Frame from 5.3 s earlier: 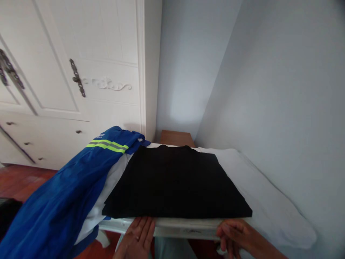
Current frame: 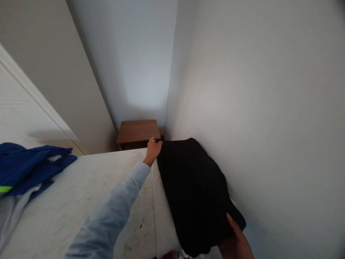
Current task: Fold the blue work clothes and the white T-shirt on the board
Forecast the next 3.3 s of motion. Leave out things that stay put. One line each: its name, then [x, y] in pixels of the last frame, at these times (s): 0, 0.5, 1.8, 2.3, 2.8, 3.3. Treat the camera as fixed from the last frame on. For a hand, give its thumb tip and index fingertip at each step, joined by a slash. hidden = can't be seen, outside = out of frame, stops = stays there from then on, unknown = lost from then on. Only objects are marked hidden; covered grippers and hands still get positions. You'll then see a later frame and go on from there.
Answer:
folded black garment: [194, 189] [194, 186] [192, 196] [194, 197] [192, 195] [188, 190]
left hand: [161, 141]/[156, 137] outside/[172, 232] [178, 255]/[177, 256] outside [174, 243]/[180, 235] [176, 217]/[176, 199]
right hand: [226, 209]/[216, 208] [226, 201]/[223, 196] [233, 215]/[231, 207] [239, 235]/[236, 229] [228, 249]/[216, 236] [191, 160]/[196, 153]

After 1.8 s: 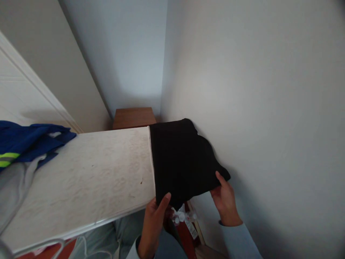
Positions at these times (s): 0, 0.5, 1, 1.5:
left hand: [171, 194]/[170, 200] [172, 204]/[175, 210] [168, 187]/[173, 185] [170, 178]/[170, 165]
right hand: [216, 171]/[216, 169] [220, 185]/[219, 184] [209, 186]/[202, 184] [184, 137]/[189, 132]

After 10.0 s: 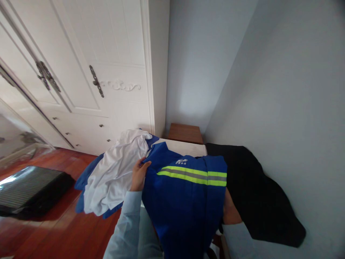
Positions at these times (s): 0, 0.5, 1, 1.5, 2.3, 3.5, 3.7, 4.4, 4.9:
blue work shirt with reflective stripe: [186, 198] [184, 196] [185, 186] [168, 195] [157, 194] [151, 192] [158, 188] [178, 192] [179, 198]
left hand: [152, 160]/[147, 156] [124, 163]/[115, 154] [108, 167]/[97, 167] [134, 182]/[113, 175] [148, 175]/[150, 178] [138, 174]/[138, 174] [139, 172]/[139, 171] [154, 164]/[151, 158] [125, 162]/[124, 163]

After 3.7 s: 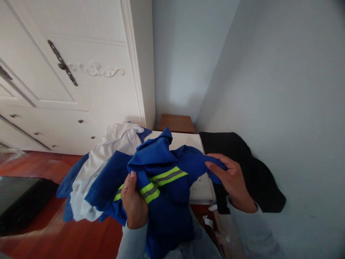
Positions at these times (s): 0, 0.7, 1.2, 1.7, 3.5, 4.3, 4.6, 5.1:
blue work shirt with reflective stripe: [162, 191] [179, 187] [179, 189] [179, 187] [175, 184] stops
left hand: [134, 172]/[135, 170] [151, 160]/[146, 154] [116, 162]/[115, 162] [85, 133]/[84, 133] [93, 133]/[77, 128] [172, 154]/[167, 146] stops
right hand: [207, 161]/[205, 157] [248, 163]/[244, 158] [209, 144]/[205, 140] [209, 137]/[207, 138] [237, 144]/[238, 142] [183, 144]/[178, 136] [183, 144]/[177, 138] [186, 147]/[179, 146]

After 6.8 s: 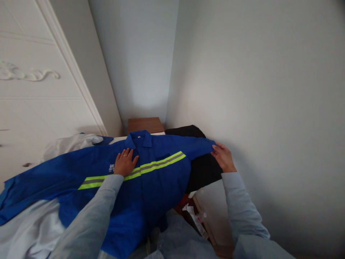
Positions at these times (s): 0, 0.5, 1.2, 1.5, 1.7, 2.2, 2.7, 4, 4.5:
blue work shirt with reflective stripe: [142, 184] [141, 184] [141, 185] [141, 188] [140, 190] [140, 188] [145, 193] hidden [148, 195]
right hand: [210, 146]/[213, 144] [198, 156]/[199, 159] [187, 174]/[186, 170] [179, 197]/[176, 187] [179, 203]/[175, 196] unknown

